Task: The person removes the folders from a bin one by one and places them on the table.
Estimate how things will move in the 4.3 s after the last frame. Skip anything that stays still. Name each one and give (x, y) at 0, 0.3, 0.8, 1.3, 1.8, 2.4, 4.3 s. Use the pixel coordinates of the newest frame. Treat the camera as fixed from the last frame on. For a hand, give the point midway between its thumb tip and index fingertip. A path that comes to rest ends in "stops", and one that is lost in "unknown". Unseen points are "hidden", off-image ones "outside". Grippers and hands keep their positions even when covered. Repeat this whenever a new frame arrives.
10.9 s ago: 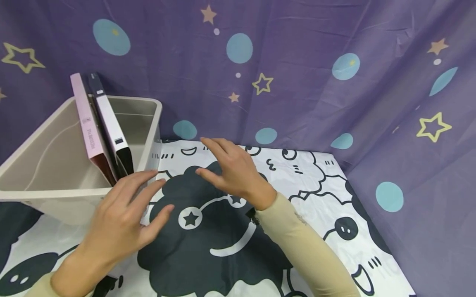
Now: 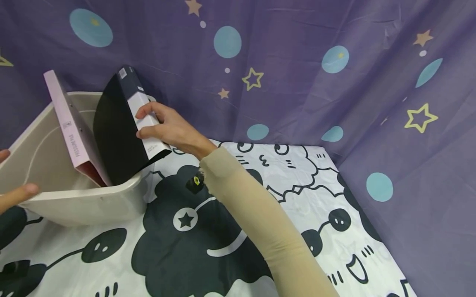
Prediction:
black folder with white spine label: (128, 128) (128, 128) (131, 129) (131, 128) (132, 129) (135, 127) (145, 118)
right hand: (132, 127) (136, 126) (144, 126) (143, 124) (142, 124) (145, 121) (163, 111)

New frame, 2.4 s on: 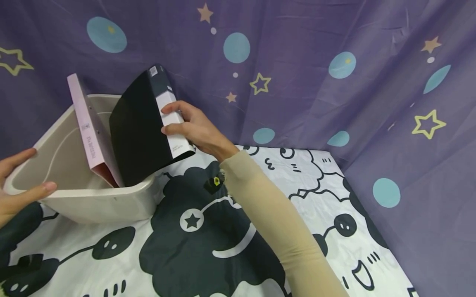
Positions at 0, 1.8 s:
black folder with white spine label: (147, 128) (158, 120)
right hand: (158, 123) (174, 113)

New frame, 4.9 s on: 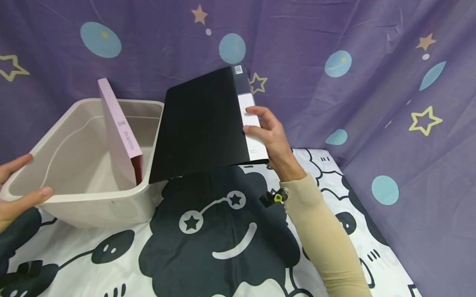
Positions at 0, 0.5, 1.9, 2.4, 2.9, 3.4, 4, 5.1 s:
black folder with white spine label: (208, 125) (213, 131) (218, 151) (217, 158) (215, 160) (213, 164) (208, 168) (205, 175)
right hand: (240, 119) (246, 125) (250, 150) (247, 157) (246, 160) (242, 163) (235, 167) (229, 172)

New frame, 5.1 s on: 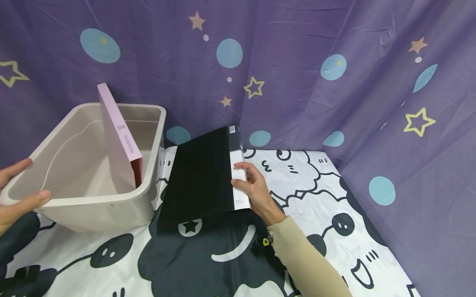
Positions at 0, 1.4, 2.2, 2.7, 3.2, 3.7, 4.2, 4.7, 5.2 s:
black folder with white spine label: (204, 177) (205, 183) (205, 186) (205, 187) stops
right hand: (228, 174) (226, 178) (229, 179) (230, 179) (230, 181) (230, 183) (230, 185) stops

